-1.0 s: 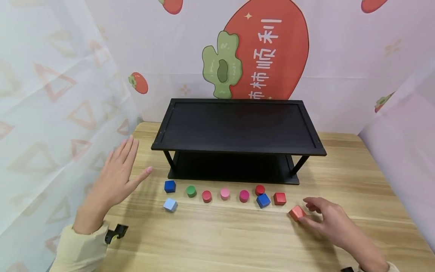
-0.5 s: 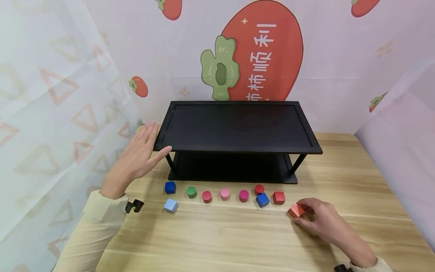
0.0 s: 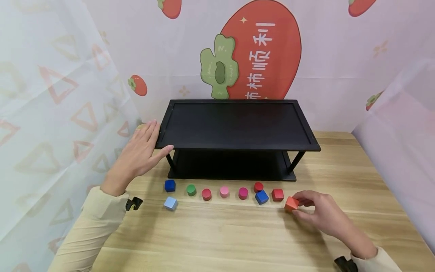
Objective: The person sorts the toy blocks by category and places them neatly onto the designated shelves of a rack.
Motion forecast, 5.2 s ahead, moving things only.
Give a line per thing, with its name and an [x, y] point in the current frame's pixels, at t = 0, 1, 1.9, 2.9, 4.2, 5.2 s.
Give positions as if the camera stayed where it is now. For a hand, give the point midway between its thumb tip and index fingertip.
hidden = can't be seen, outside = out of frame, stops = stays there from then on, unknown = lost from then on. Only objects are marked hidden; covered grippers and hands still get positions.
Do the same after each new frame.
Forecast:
orange cube: [291, 204] [249, 157] [184, 130] [171, 134] stops
right hand: [294, 208] [252, 160] [186, 131] [178, 132] [279, 192] [279, 195]

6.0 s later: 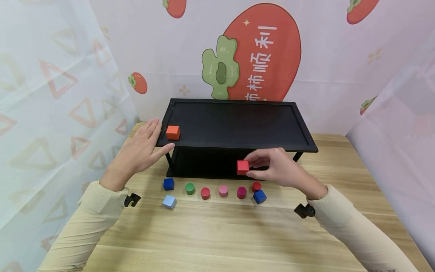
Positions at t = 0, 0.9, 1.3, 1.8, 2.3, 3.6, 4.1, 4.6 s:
red cube: [243, 168] [198, 132] stops
dark blue cube: [260, 196] [260, 196] [260, 196] [260, 196] [260, 196] [259, 196] [258, 198] [256, 188]
right hand: [246, 170] [201, 133] [199, 134] [209, 133] [237, 161] [262, 197] [260, 201] [257, 191]

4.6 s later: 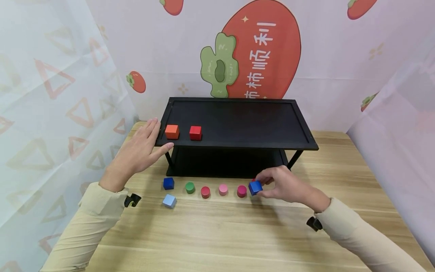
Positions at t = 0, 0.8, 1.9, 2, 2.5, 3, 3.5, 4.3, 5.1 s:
dark blue cube: [256, 187] [234, 142] [220, 134] stops
right hand: [257, 190] [236, 145] [221, 134] [221, 134] [220, 130] [199, 159] [182, 188] [171, 206] [173, 206]

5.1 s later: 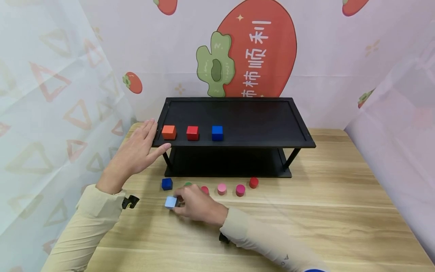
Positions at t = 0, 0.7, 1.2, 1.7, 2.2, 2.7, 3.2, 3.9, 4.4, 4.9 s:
light blue cube: [171, 202] [208, 183] [237, 148] [241, 132] stops
right hand: [171, 206] [210, 187] [242, 151] [245, 133] [246, 133] [247, 133] [243, 128] [195, 165] [171, 181] [166, 186]

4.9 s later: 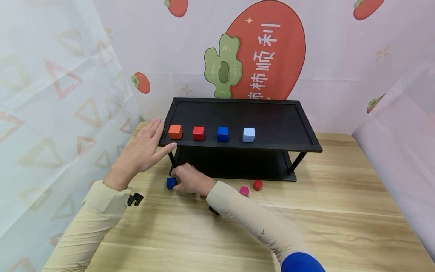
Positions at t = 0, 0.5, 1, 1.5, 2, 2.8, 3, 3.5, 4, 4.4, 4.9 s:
dark blue cube: [171, 183] [171, 183] [173, 185] [196, 189] [243, 181] [276, 135] stops
right hand: [172, 185] [171, 185] [174, 185] [198, 190] [247, 182] [282, 136] [280, 134] [279, 135] [280, 132] [277, 147] [268, 179]

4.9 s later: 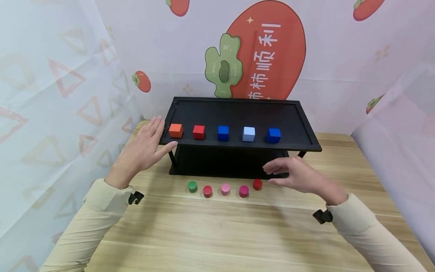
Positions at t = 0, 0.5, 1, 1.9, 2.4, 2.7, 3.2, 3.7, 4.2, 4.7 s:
red cylinder: [257, 184] [257, 184] [257, 184] [210, 168] [187, 163] stops
green cylinder: [192, 187] [192, 187] [192, 187] [192, 187] [192, 187] [192, 187] [192, 187] [192, 186] [195, 175] [201, 164]
right hand: [268, 178] [262, 184] [257, 186] [209, 169] [185, 164] [183, 164] [187, 166] [192, 189] [195, 177] [201, 166]

